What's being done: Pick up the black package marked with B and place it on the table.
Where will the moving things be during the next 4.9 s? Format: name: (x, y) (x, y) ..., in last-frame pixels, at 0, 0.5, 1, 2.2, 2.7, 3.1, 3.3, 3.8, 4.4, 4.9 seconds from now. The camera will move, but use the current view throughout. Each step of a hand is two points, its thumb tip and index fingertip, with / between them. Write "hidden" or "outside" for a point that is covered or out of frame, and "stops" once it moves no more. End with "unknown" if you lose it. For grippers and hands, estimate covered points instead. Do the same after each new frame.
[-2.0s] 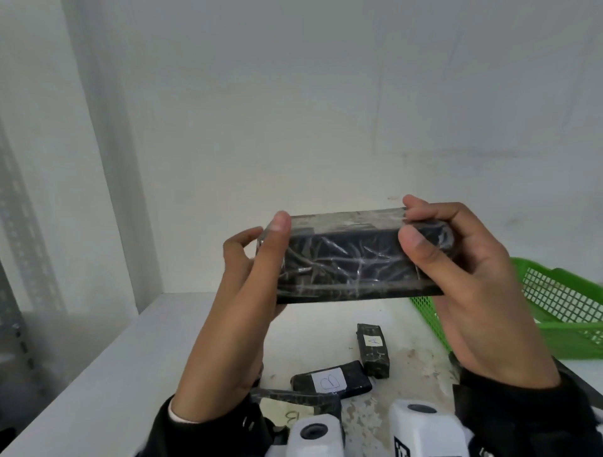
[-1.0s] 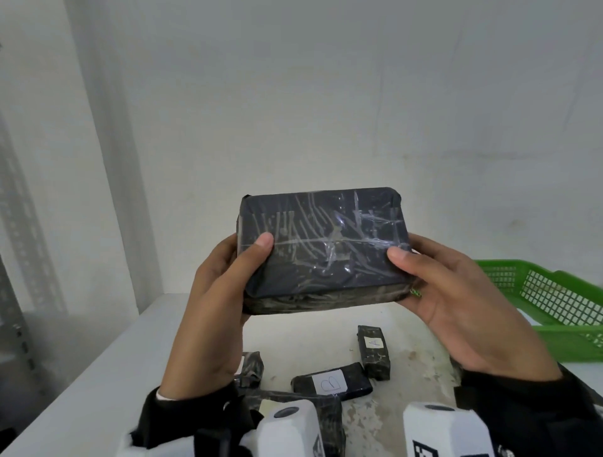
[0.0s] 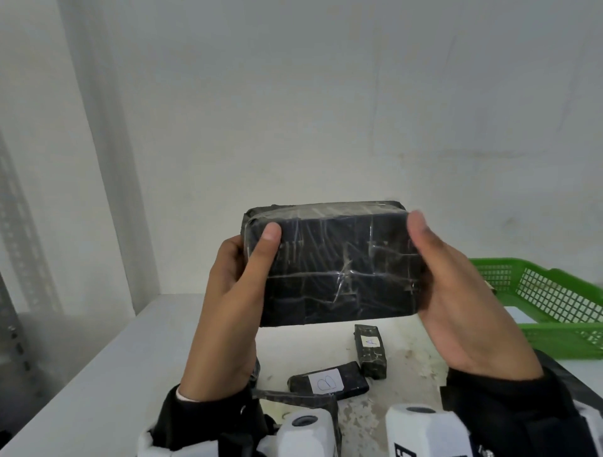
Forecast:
wide black wrapped package with white B label: (332, 264) (338, 264) (335, 265) (327, 245) (337, 251) (328, 265) (340, 266) (338, 255) (338, 252) (334, 265)
left hand: (273, 232)/(284, 234) (299, 244)/(288, 231) (315, 252)/(285, 233) (283, 266)/(276, 223) (293, 240)/(271, 216) (281, 235)/(270, 232) (302, 238)/(276, 230) (267, 208)/(281, 211) (273, 217)/(276, 224) (293, 234)/(279, 225)
right hand: (411, 215)/(374, 226) (399, 219)/(377, 228) (363, 263)/(378, 233) (357, 256)/(371, 207) (382, 247)/(391, 204) (370, 259)/(394, 207) (392, 235)/(396, 213) (381, 238)/(405, 195) (429, 205)/(384, 221) (408, 207)/(374, 231)

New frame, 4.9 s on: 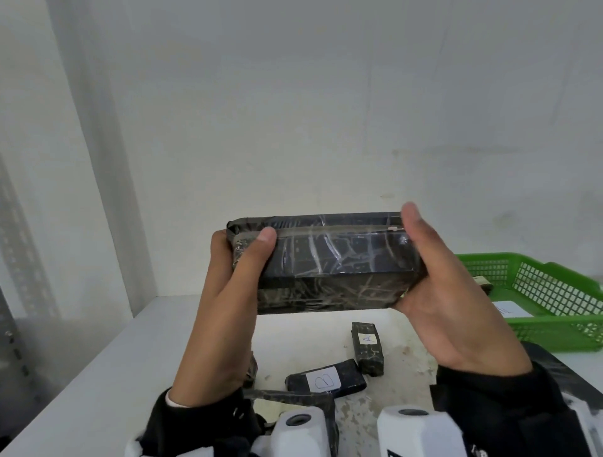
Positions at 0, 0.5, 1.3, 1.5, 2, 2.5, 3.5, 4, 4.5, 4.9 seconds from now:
wide black wrapped package with white B label: (325, 263) (326, 263) (329, 264) (328, 261) (325, 262) (338, 261) (323, 262) (331, 264) (331, 263) (323, 266)
left hand: (282, 232)/(270, 224) (280, 231)/(269, 239) (312, 250)/(277, 233) (286, 224)/(272, 231) (278, 236)/(272, 239) (294, 242)/(273, 223) (291, 241)/(284, 193) (320, 271)/(313, 247) (312, 254)/(314, 243) (299, 247)/(307, 237)
right hand: (396, 203)/(366, 228) (381, 219)/(366, 230) (350, 259)/(370, 229) (353, 267)/(371, 229) (383, 222)/(369, 224) (374, 249)/(398, 239) (347, 269)/(351, 243) (370, 233)/(354, 235) (365, 242)/(351, 243) (349, 251)/(343, 237)

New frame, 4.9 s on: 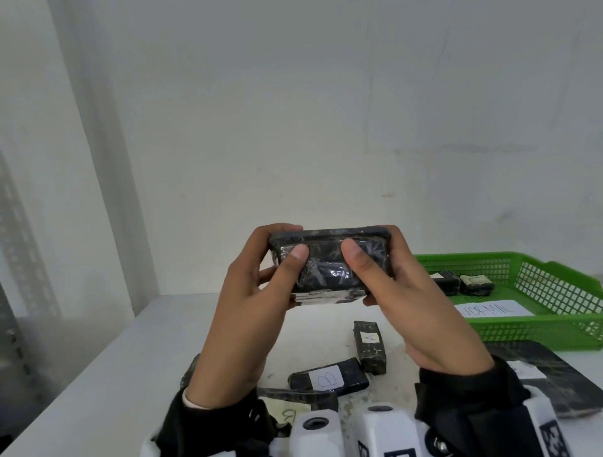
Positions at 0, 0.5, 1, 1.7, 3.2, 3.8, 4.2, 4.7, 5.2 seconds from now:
wide black wrapped package with white B label: (329, 264) (330, 262) (333, 260) (334, 267) (331, 260) (335, 257) (341, 258) (338, 264) (334, 254)
left hand: (305, 245)/(312, 235) (312, 260)/(311, 229) (320, 243)/(311, 217) (299, 241)/(312, 240) (299, 233)/(296, 214) (317, 239)/(308, 216) (314, 235)/(317, 230) (310, 247)/(319, 239) (317, 239)/(310, 224)
right hand: (355, 249)/(348, 235) (345, 263)/(349, 233) (365, 246)/(356, 241) (373, 237)/(361, 257) (364, 245)/(349, 211) (368, 250)/(351, 221) (378, 238)/(358, 236) (370, 238)/(356, 237) (367, 260)/(353, 221)

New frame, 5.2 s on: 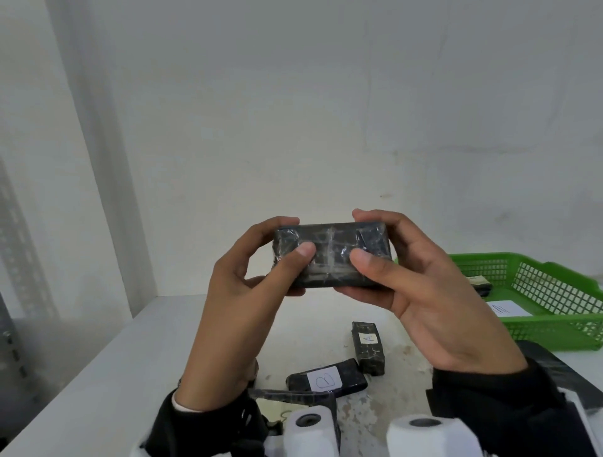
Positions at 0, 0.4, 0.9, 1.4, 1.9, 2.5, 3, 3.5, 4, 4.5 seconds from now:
wide black wrapped package with white B label: (332, 254) (325, 257) (340, 261) (349, 261) (335, 265) (372, 301) (509, 349) outside outside outside
left hand: (315, 240)/(307, 224) (300, 230)/(300, 224) (319, 260)/(314, 230) (339, 252)/(323, 230) (322, 258)/(307, 230) (311, 239)/(322, 274) (438, 324)/(460, 344) outside outside/(496, 439) (359, 448)/(355, 453)
right hand: (365, 261)/(351, 222) (340, 282)/(344, 222) (377, 247)/(361, 230) (381, 243)/(372, 235) (362, 275)/(350, 227) (428, 320)/(415, 290) (585, 385)/(572, 350) outside outside (430, 447)/(429, 433)

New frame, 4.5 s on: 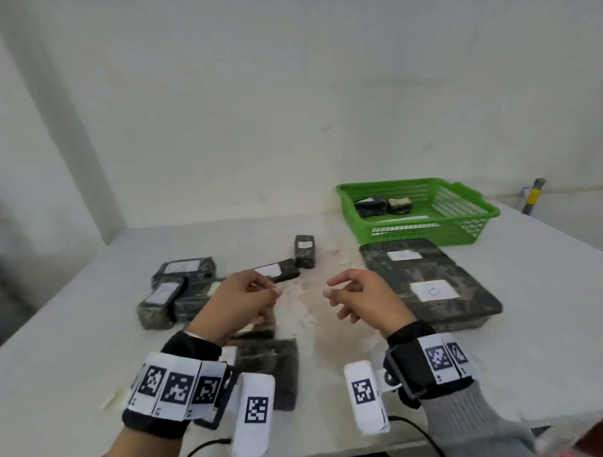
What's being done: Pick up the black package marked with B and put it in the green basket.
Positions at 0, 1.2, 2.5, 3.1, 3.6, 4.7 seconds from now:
narrow black wrapped package with yellow B label: (198, 299) (219, 226) (241, 213) (256, 223) (259, 226) (267, 226)
left hand: (276, 290)/(274, 293) (203, 219)/(190, 204) (217, 234)/(229, 216) (232, 227)/(233, 215) (238, 220)/(245, 228) (262, 225)/(250, 225)
right hand: (326, 290)/(328, 285) (263, 250)/(265, 241) (278, 219)/(297, 201) (300, 221)/(295, 216) (306, 216)/(306, 227) (296, 225)/(305, 220)

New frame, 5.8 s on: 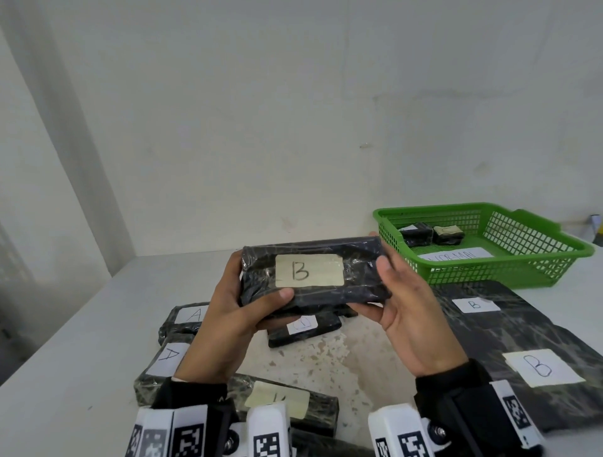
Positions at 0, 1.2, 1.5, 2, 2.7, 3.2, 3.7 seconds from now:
left hand: (291, 298)/(275, 255) (297, 302)/(274, 257) (298, 299)/(274, 260) (304, 285)/(277, 260) (282, 282)/(265, 249) (264, 259)/(276, 266) (270, 264)/(276, 265)
right hand: (377, 267)/(366, 233) (348, 294)/(364, 237) (339, 302)/(362, 238) (333, 303)/(361, 240) (369, 273)/(367, 236) (360, 282)/(364, 239) (369, 272)/(350, 265)

